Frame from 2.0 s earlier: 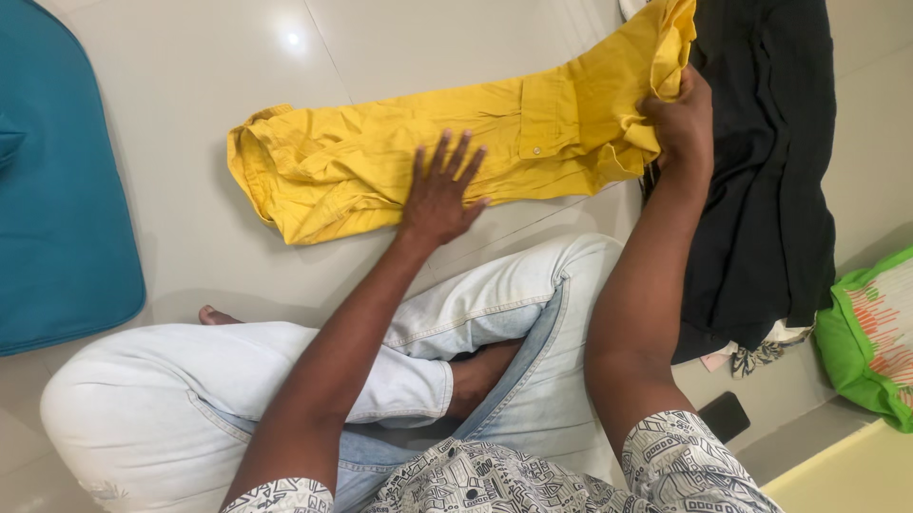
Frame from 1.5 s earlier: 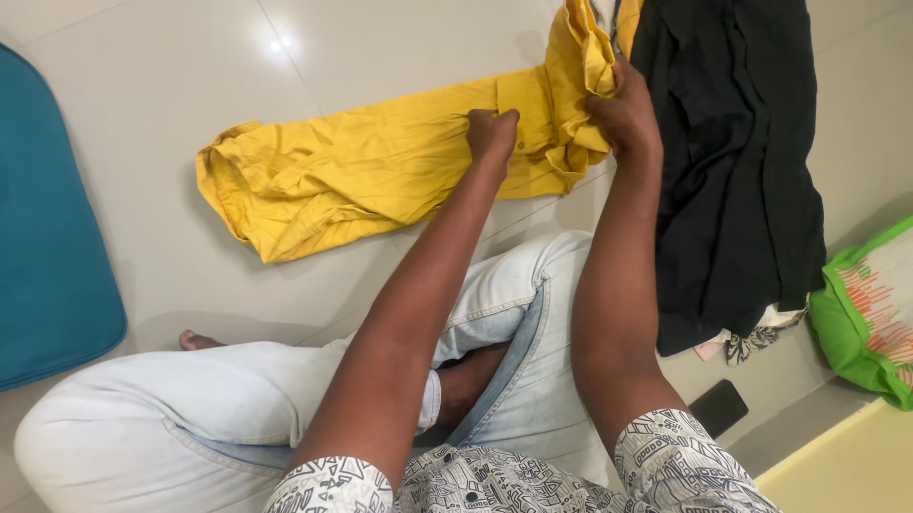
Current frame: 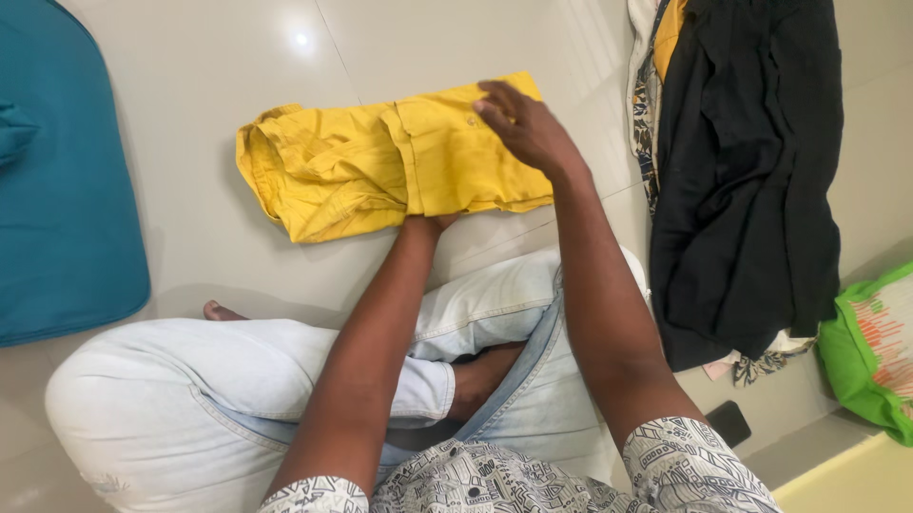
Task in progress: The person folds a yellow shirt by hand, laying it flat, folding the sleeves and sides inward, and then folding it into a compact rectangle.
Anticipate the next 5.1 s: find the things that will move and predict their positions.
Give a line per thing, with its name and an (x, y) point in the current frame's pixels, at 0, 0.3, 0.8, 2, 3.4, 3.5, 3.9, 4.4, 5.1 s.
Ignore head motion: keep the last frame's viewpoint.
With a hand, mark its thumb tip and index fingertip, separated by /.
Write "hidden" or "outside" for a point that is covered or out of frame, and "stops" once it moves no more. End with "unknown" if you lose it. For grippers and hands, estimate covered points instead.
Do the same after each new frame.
yellow shirt: (399, 160) (402, 160) (402, 158) (407, 159) (381, 151) (385, 144) (397, 95) (404, 168) (406, 173)
left hand: (437, 156)/(453, 137) (463, 171)/(466, 149) (427, 156)/(454, 142) (467, 188)/(446, 146) (328, 147)/(321, 149) (330, 146)/(323, 147) (329, 124)/(347, 108) (365, 165)/(350, 149) (358, 155)/(318, 143)
right hand: (482, 113)/(490, 91) (541, 126)/(557, 118) (549, 102)/(561, 86) (535, 134)/(555, 115) (431, 135)/(439, 150) (426, 127)/(426, 131) (402, 201)/(385, 150) (459, 181)/(471, 162) (442, 149)/(457, 154)

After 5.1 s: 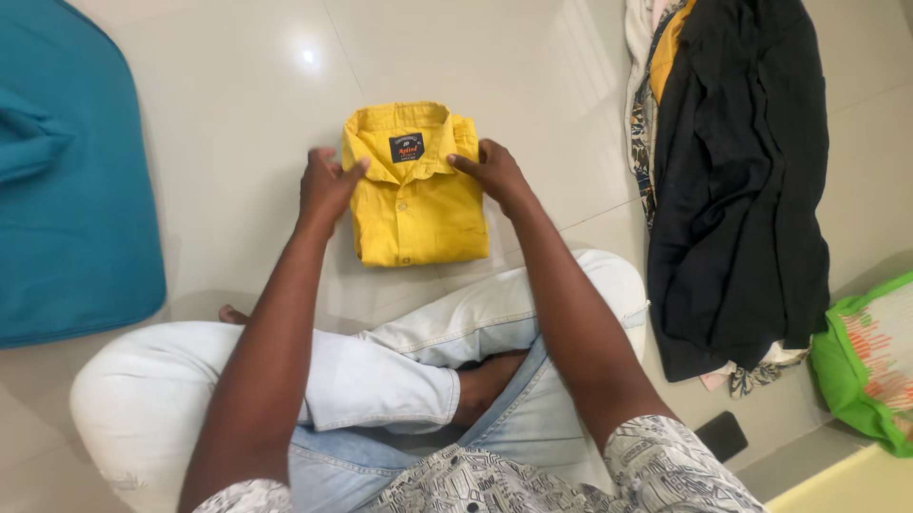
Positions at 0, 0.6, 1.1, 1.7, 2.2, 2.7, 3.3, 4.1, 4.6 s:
left hand: (372, 167)/(332, 154) (376, 166)/(345, 157) (375, 190)/(342, 173) (375, 212)/(366, 207) (378, 223)/(376, 219) (345, 143)/(324, 145) (381, 124)/(371, 92) (396, 141)/(395, 140) (398, 141)/(372, 116)
right hand: (453, 163)/(467, 168) (462, 151)/(465, 154) (454, 165)/(449, 159) (462, 188)/(456, 173) (469, 198)/(458, 185) (473, 129)/(476, 121) (446, 132)/(445, 118) (421, 154)/(417, 139) (406, 158)/(418, 157)

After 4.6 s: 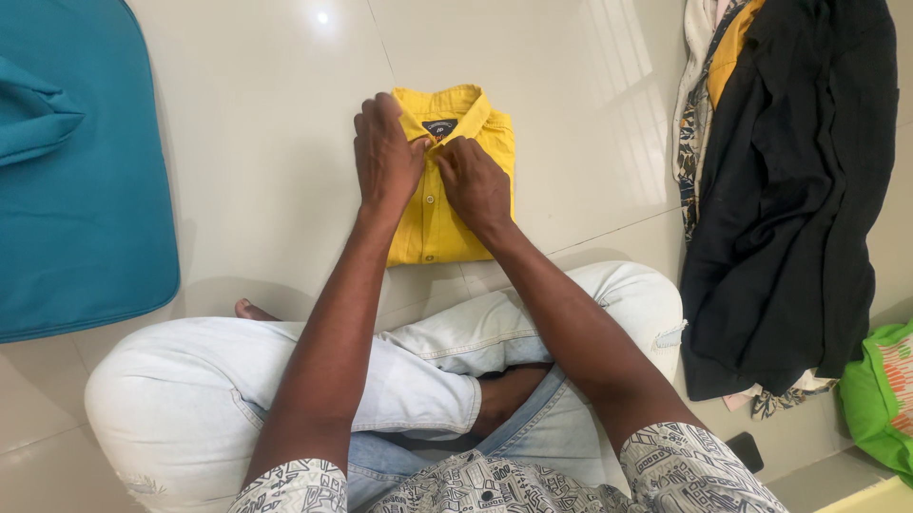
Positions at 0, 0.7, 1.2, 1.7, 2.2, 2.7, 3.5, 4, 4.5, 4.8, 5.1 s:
left hand: (428, 139)/(402, 112) (432, 146)/(431, 140) (429, 140)/(425, 143) (430, 138)/(428, 143) (425, 131)/(428, 138) (426, 132)/(429, 134) (430, 137)/(430, 134) (393, 113)/(404, 91) (407, 123)/(409, 115) (422, 116)/(418, 113) (425, 118)/(417, 104)
right hand: (435, 157)/(448, 157) (453, 154)/(461, 143) (450, 154)/(475, 134) (440, 140)/(463, 122) (448, 133)/(463, 122) (438, 143)/(461, 122) (440, 139)/(461, 118) (460, 134)/(446, 112) (441, 142)/(440, 128) (437, 143)/(443, 120) (442, 141)/(447, 125)

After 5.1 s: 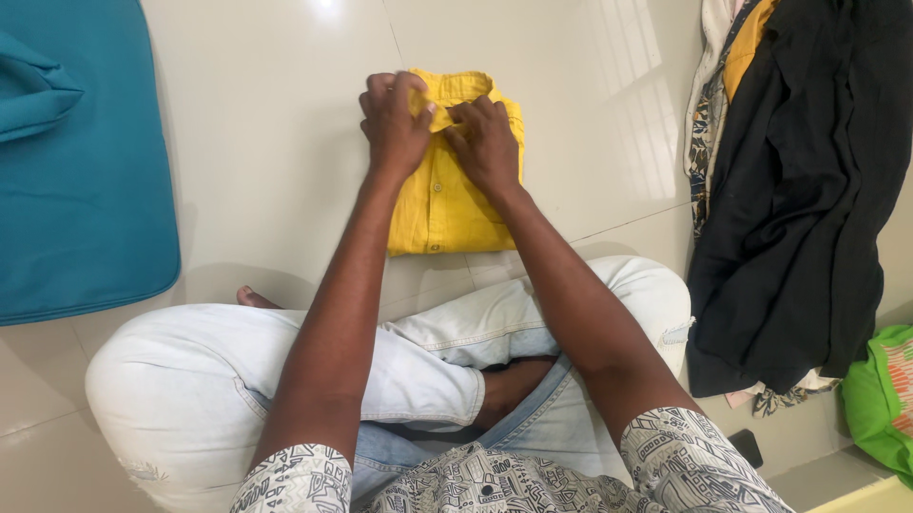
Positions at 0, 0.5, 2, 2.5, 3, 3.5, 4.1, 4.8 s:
left hand: (430, 111)/(423, 96) (411, 138)/(390, 134) (390, 129)/(388, 134) (402, 130)/(380, 145) (413, 130)/(391, 136) (447, 156)/(397, 139) (430, 170)/(382, 116) (400, 110)/(404, 94)
right hand: (447, 134)/(453, 118) (468, 130)/(474, 90) (505, 110)/(515, 104) (488, 127)/(511, 103) (432, 172)/(437, 128) (477, 138)/(520, 114) (501, 124)/(489, 81) (488, 111)/(494, 94)

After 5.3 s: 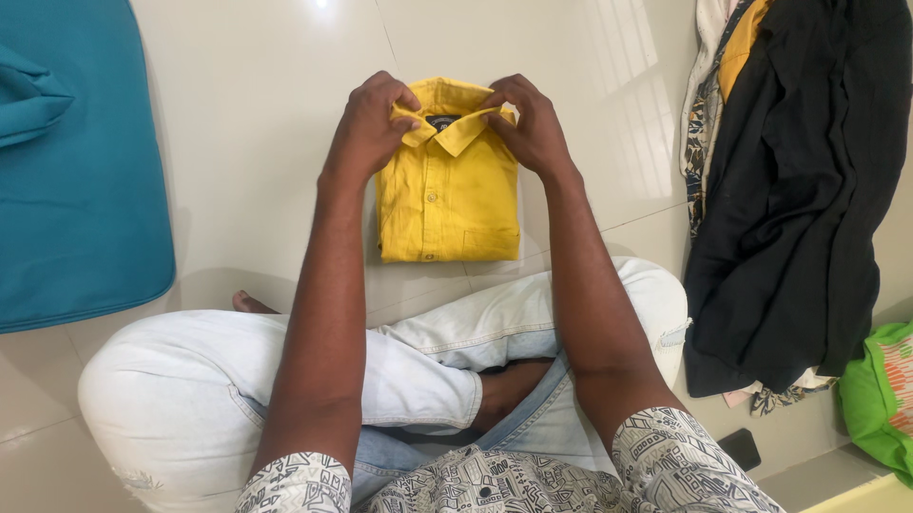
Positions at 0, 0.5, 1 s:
left hand: (416, 119)/(410, 108) (396, 114)/(406, 69) (407, 123)/(393, 110)
right hand: (488, 117)/(490, 111) (485, 110)/(494, 107) (477, 120)/(485, 75)

